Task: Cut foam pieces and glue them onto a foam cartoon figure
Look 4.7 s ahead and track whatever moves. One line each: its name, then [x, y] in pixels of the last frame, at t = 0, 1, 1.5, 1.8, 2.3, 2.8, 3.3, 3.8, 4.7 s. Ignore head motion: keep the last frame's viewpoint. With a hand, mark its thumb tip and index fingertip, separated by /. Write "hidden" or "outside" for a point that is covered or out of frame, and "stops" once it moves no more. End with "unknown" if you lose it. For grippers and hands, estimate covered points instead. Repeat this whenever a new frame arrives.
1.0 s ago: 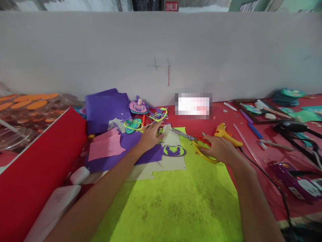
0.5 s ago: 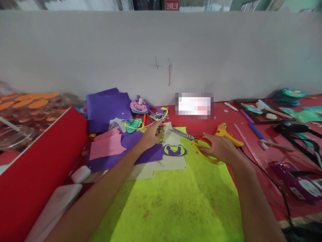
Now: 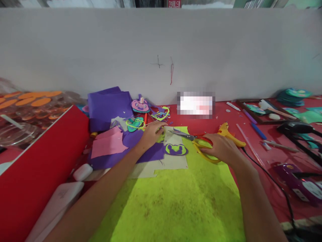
left hand: [163, 128]/[167, 126] [163, 127]/[167, 129] [164, 129]/[169, 130] [164, 128]/[169, 129] [163, 128]/[168, 128] [163, 127]/[168, 128] [162, 127]/[168, 128] [164, 128]/[169, 129] [160, 124]/[160, 123]
right hand: [201, 147]/[201, 138] [201, 139]/[200, 131] [201, 139]/[200, 130] [200, 139]/[199, 131] [201, 138]/[200, 132] [201, 137]/[201, 132] [199, 140]/[200, 133] [196, 141]/[198, 134] [196, 139]/[200, 135]

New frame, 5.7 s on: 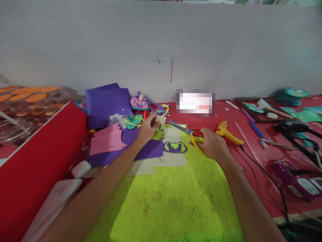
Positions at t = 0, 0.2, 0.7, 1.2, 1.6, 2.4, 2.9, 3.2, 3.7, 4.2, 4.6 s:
small cream foam piece: [161, 120] [161, 120] [164, 122] [164, 121] [164, 121] [165, 121] [165, 122] [165, 122] [162, 126] [161, 127] [162, 123]
left hand: [161, 122]/[157, 121] [161, 122]/[158, 123] [164, 124]/[161, 125] [164, 124]/[161, 122] [164, 125]/[162, 118] [164, 125]/[162, 118] [165, 125]/[163, 118] [166, 127]/[163, 118] [166, 127]/[164, 117] [159, 123]/[161, 121] [169, 133]/[173, 128]
right hand: [191, 139]/[199, 137] [191, 139]/[198, 137] [190, 139]/[197, 136] [190, 140]/[197, 137] [190, 140]/[197, 139] [189, 141]/[198, 143] [189, 142]/[197, 141] [189, 142]/[197, 141] [188, 142]/[198, 144] [189, 138]/[199, 140] [190, 136]/[200, 138]

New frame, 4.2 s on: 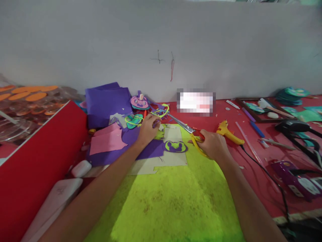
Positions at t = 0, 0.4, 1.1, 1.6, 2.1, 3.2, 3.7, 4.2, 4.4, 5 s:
small cream foam piece: [161, 126] [162, 123] [164, 116] [164, 115] [167, 119] [166, 124] [170, 127] [183, 138] stops
left hand: [159, 123]/[162, 121] [170, 133]/[173, 127] [166, 119]/[163, 121] [164, 118]/[162, 120] [168, 121]/[165, 123] [170, 122]/[166, 125] [176, 129]/[172, 130] [183, 137]/[181, 139] [183, 138]/[181, 140] [176, 133]/[179, 131]
right hand: [190, 138]/[200, 139] [190, 135]/[201, 137] [189, 140]/[196, 140] [189, 140]/[197, 140] [189, 140]/[197, 140] [189, 140]/[197, 142] [190, 137]/[196, 139] [183, 136]/[187, 138] stops

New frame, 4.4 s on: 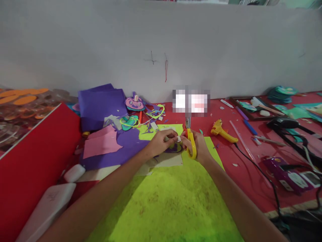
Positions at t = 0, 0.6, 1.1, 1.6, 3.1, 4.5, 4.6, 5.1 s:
scissors with yellow and red handles: [189, 130] [186, 132] [179, 126] [177, 128] [169, 134] stops
small cream foam piece: [179, 138] [178, 139] [171, 131] [157, 112] [155, 106] [153, 103] stops
left hand: [178, 138]/[176, 140] [171, 134]/[175, 131] [173, 129]/[169, 132] [159, 112]/[159, 112] [155, 104]/[156, 113] [153, 103]/[153, 111] stops
right hand: [177, 137]/[183, 138] [179, 138]/[183, 138] [169, 130]/[176, 132] [172, 130]/[172, 136] [162, 141]/[169, 148] stops

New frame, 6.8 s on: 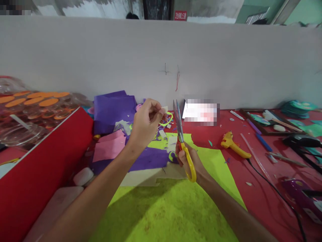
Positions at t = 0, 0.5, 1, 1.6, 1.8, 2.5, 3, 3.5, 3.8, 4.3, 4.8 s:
small cream foam piece: [165, 110] [167, 109] [171, 114] [170, 114] [169, 114] [168, 113] [169, 113] [167, 112] [166, 111] [167, 111] [171, 114]
left hand: [167, 109]/[161, 112] [170, 110]/[166, 116] [173, 114]/[170, 122] [171, 113]/[169, 121] [170, 113]/[168, 119] [169, 113]/[166, 119] [171, 115]/[168, 121] [169, 114]/[165, 120] [166, 112]/[164, 117] [167, 110]/[163, 119] [170, 114]/[169, 121]
right hand: [179, 151]/[178, 155] [176, 152]/[177, 156] [178, 150]/[178, 156] [176, 151]/[178, 157] [175, 151]/[179, 158] [174, 150]/[179, 158] [174, 150]/[179, 158] [174, 150]/[179, 158] [172, 151]/[179, 159] [178, 152]/[176, 156] [178, 151]/[177, 157]

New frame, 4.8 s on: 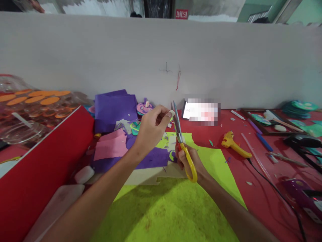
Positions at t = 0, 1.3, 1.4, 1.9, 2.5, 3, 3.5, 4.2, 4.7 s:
small cream foam piece: [172, 113] [169, 112] [169, 112] [168, 111] [166, 110] [166, 110] [170, 112] [173, 114] [173, 114]
left hand: [171, 113]/[170, 120] [170, 113]/[167, 120] [169, 112]/[167, 119] [167, 112]/[166, 118] [165, 110]/[164, 116] [167, 109]/[164, 117] [171, 112]/[168, 119] [171, 114]/[170, 121] [172, 116]/[171, 122]
right hand: [179, 150]/[178, 156] [175, 149]/[179, 157] [175, 150]/[179, 157] [173, 150]/[179, 157] [171, 151]/[179, 158] [178, 150]/[176, 156] [179, 152]/[175, 155] [179, 150]/[179, 156] unknown

